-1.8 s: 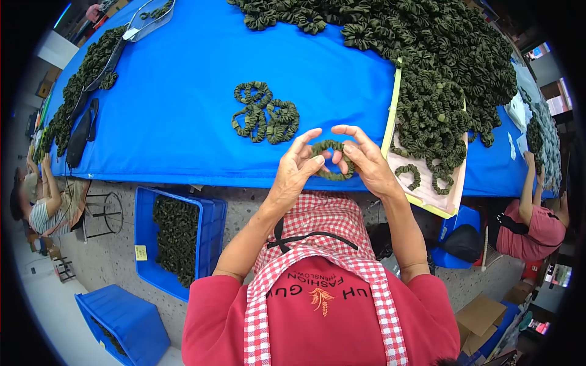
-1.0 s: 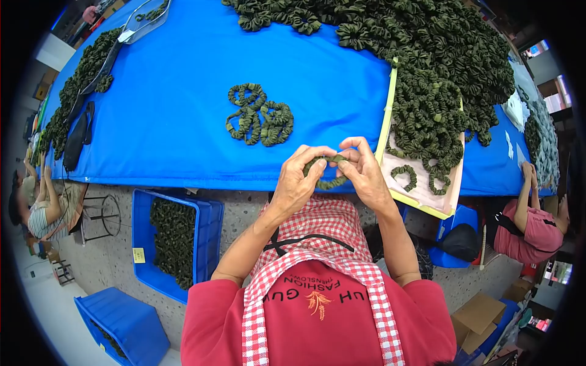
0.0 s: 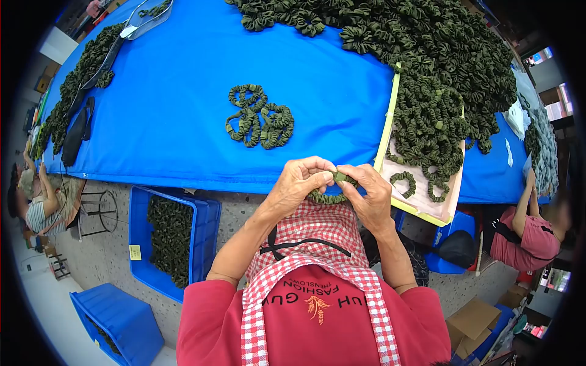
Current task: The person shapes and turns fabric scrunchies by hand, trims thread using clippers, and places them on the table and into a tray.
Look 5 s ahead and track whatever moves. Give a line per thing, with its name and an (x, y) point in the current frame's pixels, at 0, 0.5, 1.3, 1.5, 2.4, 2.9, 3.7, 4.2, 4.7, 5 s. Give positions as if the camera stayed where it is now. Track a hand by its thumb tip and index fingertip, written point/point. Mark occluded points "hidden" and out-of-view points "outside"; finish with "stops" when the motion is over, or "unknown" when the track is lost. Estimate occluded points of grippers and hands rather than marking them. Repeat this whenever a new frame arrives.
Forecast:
dark green scrunchie: (331, 187) (334, 189) (338, 194) (338, 195) (355, 197) (350, 207) hidden hidden hidden hidden
dark green scrunchie: hidden hidden hidden hidden hidden hidden hidden (302, 131) (324, 180) (328, 192)
dark green scrunchie: (403, 184) (403, 184) (403, 184) (403, 184) (403, 184) (403, 184) (411, 180) (415, 177) (421, 174) (421, 174)
left hand: (330, 178)/(333, 174) (335, 182)/(340, 176) (336, 183)/(334, 177) (333, 179)/(330, 171) (340, 174)/(342, 183) (344, 187)/(337, 199) (295, 143)/(294, 132) (293, 148)/(295, 132) (319, 185)/(321, 175) (332, 191)/(322, 196)
right hand: (341, 185)/(340, 169) (344, 189)/(350, 176) (346, 191)/(349, 175) (345, 193)/(345, 177) (359, 193)/(364, 179) (344, 204)/(347, 190) (432, 170)/(436, 160) (390, 165)/(388, 155) (336, 176)/(329, 165) (338, 190)/(333, 183)

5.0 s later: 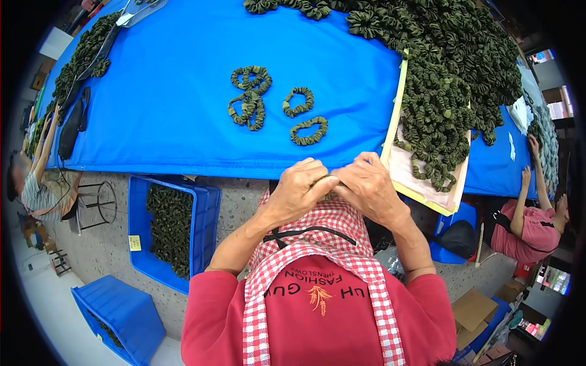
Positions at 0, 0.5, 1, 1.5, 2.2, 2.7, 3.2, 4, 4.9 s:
dark green scrunchie: (328, 186) (341, 192) (335, 192) (331, 176) (326, 187) (331, 186) (339, 192) (336, 198) (340, 192)
left hand: (333, 185)/(322, 190) (333, 174)/(331, 191) (332, 172)/(333, 186) (316, 153)/(325, 163) (318, 169)/(327, 163) (329, 179)/(333, 167) (331, 181)/(340, 170) (325, 195)/(328, 185) (333, 197)/(338, 181)
right hand: (338, 184)/(333, 176) (343, 182)/(347, 173) (350, 180)/(352, 169) (341, 198)/(345, 182) (344, 188)/(345, 167) (357, 184)/(361, 163) (349, 184)/(346, 173) (331, 198)/(331, 192) (347, 197)/(348, 181)

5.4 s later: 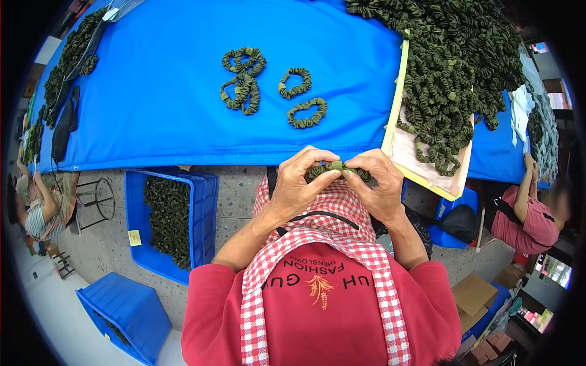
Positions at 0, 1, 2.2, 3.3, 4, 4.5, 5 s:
dark green scrunchie: (339, 171) (335, 157) hidden hidden hidden hidden hidden
dark green scrunchie: (308, 113) (308, 113) (308, 113) (326, 123) (332, 147) (346, 159) (354, 170)
left hand: (335, 175)/(338, 158) (319, 150)/(324, 122) (323, 145)/(328, 136) (305, 122)/(313, 111) (331, 139)/(341, 128) (334, 146)/(335, 119) (321, 181)/(310, 111)
right hand: (347, 174)/(347, 162) (334, 154)/(335, 139) (434, 129)/(440, 116) (362, 138)/(367, 123) (343, 154)/(354, 119) (345, 165)/(343, 132) (365, 164)/(368, 148)

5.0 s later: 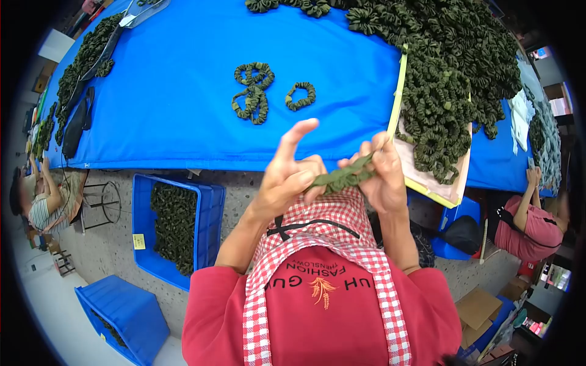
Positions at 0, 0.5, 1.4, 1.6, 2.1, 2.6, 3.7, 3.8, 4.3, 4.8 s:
dark green scrunchie: (342, 177) (339, 190) (335, 177) (325, 192) (331, 160) (329, 183) (334, 191) (336, 192) (331, 184) (338, 183)
left hand: (311, 187)/(303, 122) (312, 191)/(305, 120) (315, 176)/(319, 149) (288, 185)/(298, 164) (337, 183)/(347, 161) (311, 160)/(313, 134) (335, 179)/(337, 142) (326, 178)/(331, 142) (324, 170)/(323, 137) (316, 172)/(317, 141)
right hand: (357, 174)/(360, 158) (379, 150)/(371, 137) (329, 196)/(335, 182) (347, 199)/(355, 191) (337, 170)/(336, 161) (346, 183)/(346, 166) (342, 189)/(338, 160) (343, 195)/(340, 164) (350, 174)/(342, 151) (356, 179)/(347, 160)

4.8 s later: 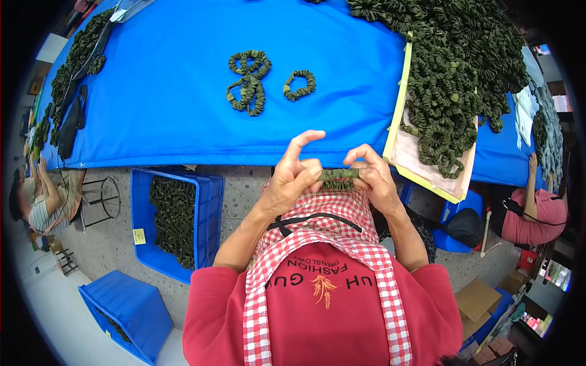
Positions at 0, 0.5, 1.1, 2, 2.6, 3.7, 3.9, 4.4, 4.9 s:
dark green scrunchie: (338, 179) (355, 150) (336, 167) (348, 179) (350, 179) (344, 174) (345, 172) (348, 172) (343, 166)
left hand: (315, 168)/(318, 135) (320, 152)/(323, 127) (330, 157)/(341, 147) (332, 170)/(334, 150) (336, 176)/(346, 148) (340, 179)/(346, 164) (342, 178)/(349, 163) (335, 173)/(344, 145) (330, 161)/(337, 148)
right hand: (357, 176)/(349, 155) (350, 168)/(355, 148) (346, 162)/(348, 138) (354, 184)/(357, 173) (355, 184)/(353, 168) (355, 176)/(352, 168) (356, 175)/(355, 165) (346, 176)/(350, 163) (347, 172)/(348, 160)

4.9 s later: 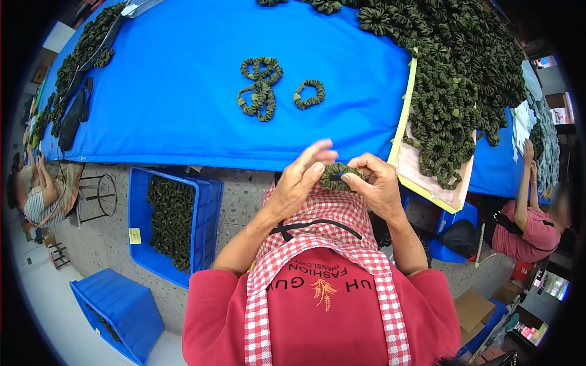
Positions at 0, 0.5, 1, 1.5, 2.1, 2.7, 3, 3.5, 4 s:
dark green scrunchie: (309, 94) (309, 94) (309, 94) (306, 117) (315, 168) (328, 186) (334, 191) (335, 185) (322, 179)
left hand: (327, 172)/(334, 159) (326, 171)/(327, 179) (297, 141)/(303, 135) (300, 138)/(301, 127) (306, 152)/(320, 152) (311, 179)/(306, 196) (319, 178)/(317, 192) (314, 177)/(318, 191) (300, 150)/(304, 176)
right hand: (343, 183)/(345, 171) (345, 181)/(346, 169) (431, 121)/(440, 111) (315, 138)/(311, 124) (334, 172)/(330, 166) (351, 183)/(354, 175) (350, 161)/(345, 157) (359, 150)/(352, 142) (352, 148)/(345, 134)

